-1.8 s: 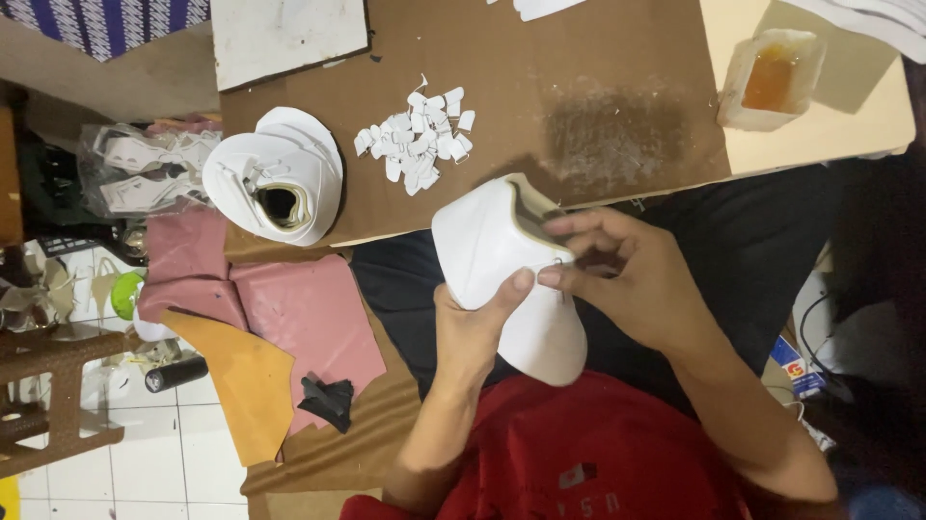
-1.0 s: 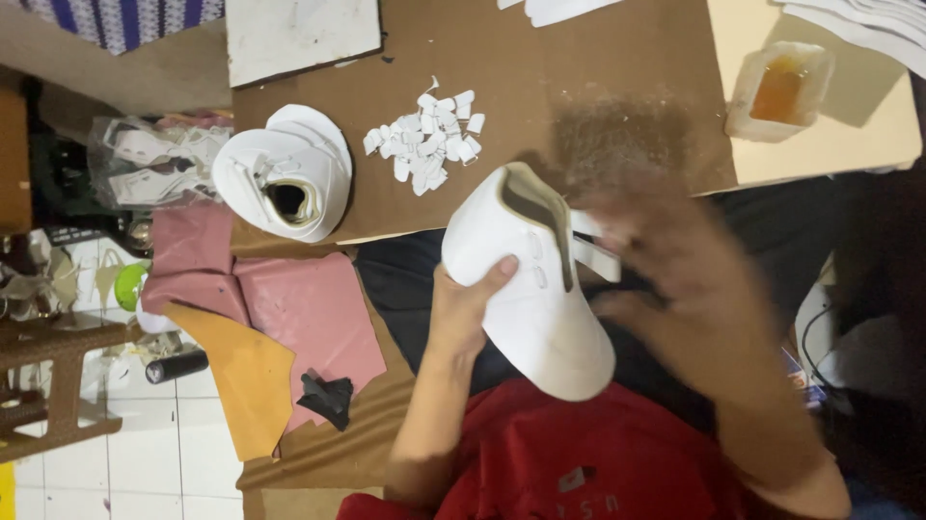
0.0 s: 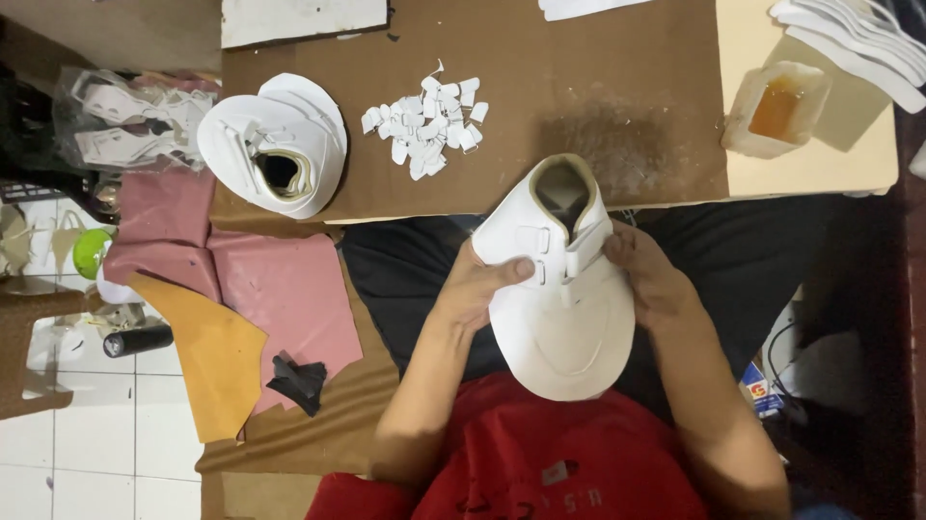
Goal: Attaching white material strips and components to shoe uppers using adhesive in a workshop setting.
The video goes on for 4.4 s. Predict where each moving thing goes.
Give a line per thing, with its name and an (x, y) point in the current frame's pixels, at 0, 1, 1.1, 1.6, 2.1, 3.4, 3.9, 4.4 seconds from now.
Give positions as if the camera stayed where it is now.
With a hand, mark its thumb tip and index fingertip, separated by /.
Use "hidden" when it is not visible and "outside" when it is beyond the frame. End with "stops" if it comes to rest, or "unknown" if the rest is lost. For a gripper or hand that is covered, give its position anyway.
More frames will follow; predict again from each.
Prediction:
white shoe upper with straps: (558, 282) (563, 288) (559, 291) (532, 202) (442, 228) (267, 151) hidden hidden
stack of white shoe uppers with straps: (273, 147) (273, 147) (273, 147) (273, 147) (273, 147) (266, 148) (216, 142) (491, 130)
left hand: (535, 276)/(529, 230) (527, 279)/(532, 244) (527, 291)/(532, 253) (332, 266)/(433, 198) (377, 244)/(399, 224) (208, 152)/(252, 167) (161, 163)/(224, 139) (451, 99)/(436, 94)
right hand: (599, 242)/(576, 225) (625, 251)/(585, 243) (655, 246)/(584, 239) (631, 216)/(582, 219) (516, 222)/(497, 214) (282, 105)/(318, 109) (235, 85)/(283, 77) (565, 91)/(558, 75)

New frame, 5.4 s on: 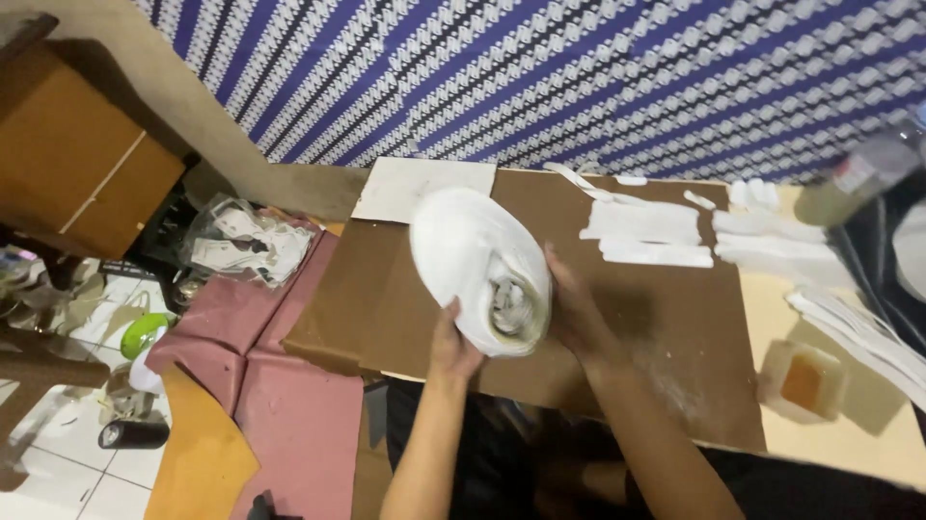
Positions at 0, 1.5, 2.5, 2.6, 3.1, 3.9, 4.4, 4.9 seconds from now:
stack of white shoe uppers with straps: (482, 270) (390, 176) (404, 177) stops
left hand: (458, 298)/(473, 279) (404, 197)/(351, 191) (583, 328)/(583, 323) (612, 393)/(604, 422) (624, 367)/(624, 381) outside outside outside
right hand: (543, 239)/(515, 245) (571, 346)/(559, 341) (678, 404)/(672, 391) (735, 391)/(734, 381) outside outside outside outside

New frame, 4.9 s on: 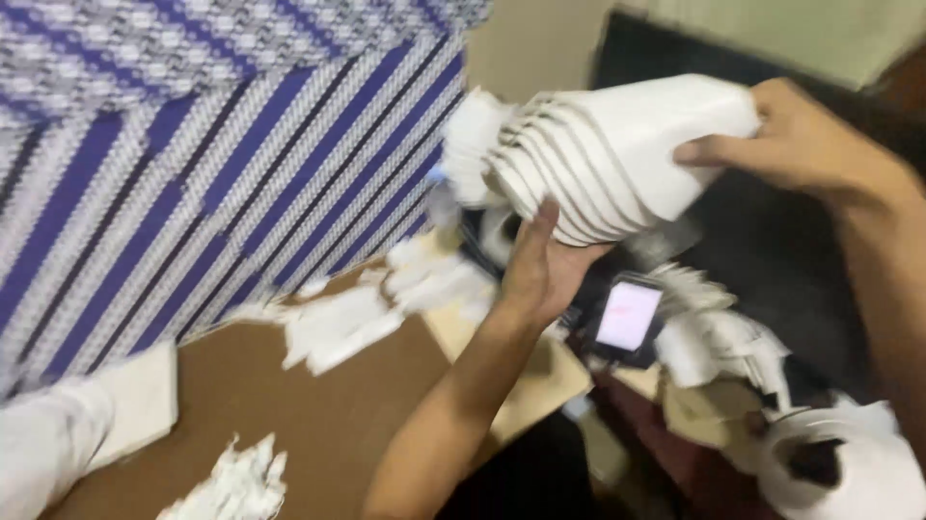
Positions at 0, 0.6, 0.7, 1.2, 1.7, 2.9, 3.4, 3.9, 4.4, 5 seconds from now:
stack of plain white shoe uppers: (615, 159) (220, 357) (197, 396) (210, 403) (207, 410) outside outside outside stops
left hand: (563, 208)/(577, 174) (206, 397)/(254, 341) (183, 428)/(230, 369) (198, 442)/(229, 395) (193, 455)/(226, 404) outside outside outside outside outside
right hand: (700, 163)/(695, 147) (268, 388)/(273, 307) (240, 415)/(237, 359) (236, 429)/(226, 388) (223, 435)/(212, 401) outside outside outside outside outside

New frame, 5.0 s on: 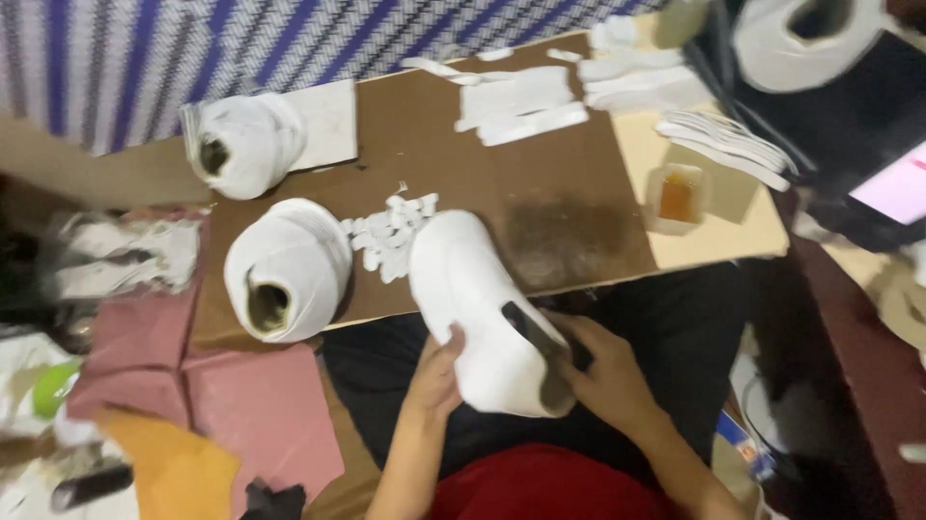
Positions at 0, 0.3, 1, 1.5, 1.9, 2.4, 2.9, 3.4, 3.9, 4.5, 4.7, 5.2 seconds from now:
plain white shoe upper: (485, 315) (474, 295) (479, 300) (485, 277) (507, 285) (520, 290) (524, 299) (526, 307) (521, 309) (520, 318) (521, 321) (471, 271)
left hand: (457, 332)/(473, 312) (449, 326)/(465, 303) (446, 308)/(467, 307) (446, 283)/(475, 284) (478, 303)/(496, 321) (493, 324)/(500, 348) (493, 324)/(505, 350) (495, 324)/(509, 348) (489, 318)/(504, 341) (487, 318)/(503, 340) (486, 319)/(503, 340) (442, 337)/(478, 286)
right hand: (559, 361)/(544, 314) (642, 248)/(666, 224) (677, 226)/(689, 228) (682, 232)/(693, 235) (619, 332)/(614, 309) (558, 376)/(536, 357) (553, 378)/(530, 359) (550, 381)/(529, 364) (567, 383)/(562, 370) (549, 420)/(527, 394) (549, 420)/(525, 396) (564, 363)/(607, 301)

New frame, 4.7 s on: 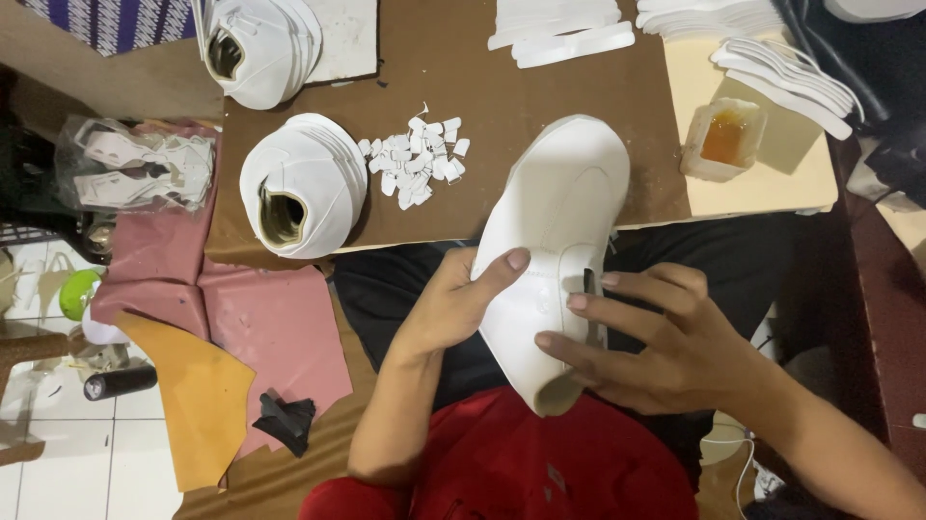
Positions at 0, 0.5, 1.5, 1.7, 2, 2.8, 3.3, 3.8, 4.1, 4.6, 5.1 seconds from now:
plain white shoe upper: (551, 263) (500, 205) (532, 279) (531, 289) (526, 301) (535, 330) (538, 281) (540, 265) (518, 235) (514, 232) (538, 250)
left hand: (514, 258)/(529, 282) (464, 275)/(506, 222) (503, 260)/(523, 248) (505, 276)/(526, 266) (508, 290)/(529, 292) (513, 302)/(531, 305) (481, 266)/(504, 247) (512, 265)/(514, 227) (491, 243)/(504, 222) (505, 265)/(483, 205) (522, 284)/(520, 229)
right hand: (572, 367)/(549, 341) (594, 310)/(652, 246) (578, 311)/(580, 261) (560, 313)/(568, 259) (559, 321)/(563, 268) (586, 327)/(574, 296) (788, 150)/(812, 116) (730, 153)/(741, 157) (731, 176)/(746, 171) (741, 185)/(763, 175) (604, 285)/(597, 248)

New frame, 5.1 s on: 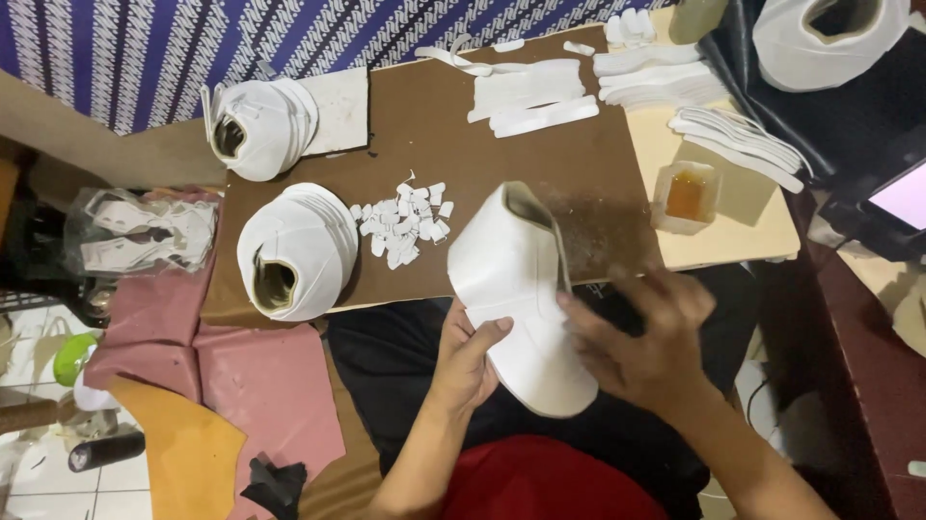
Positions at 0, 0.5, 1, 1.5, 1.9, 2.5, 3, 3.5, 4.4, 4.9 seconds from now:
plain white shoe upper: (518, 298) (524, 302) (526, 310) (535, 321) (531, 318) (537, 289) (445, 174) (381, 95) (402, 86) (402, 86)
left hand: (504, 329)/(501, 279) (511, 340)/(506, 287) (510, 343)/(507, 287) (478, 336)/(492, 298) (469, 323)/(480, 301) (481, 325)/(492, 281) (421, 204)/(416, 163) (362, 136)/(349, 113) (559, 230)/(558, 260) (451, 267)/(440, 249)
right hand: (577, 329)/(569, 295) (550, 323)/(538, 290) (549, 328)/(536, 294) (651, 326)/(694, 280) (580, 324)/(665, 237) (595, 262)/(666, 208) (555, 236)/(595, 184) (568, 250)/(606, 201) (702, 202)/(748, 155) (690, 183)/(729, 133)

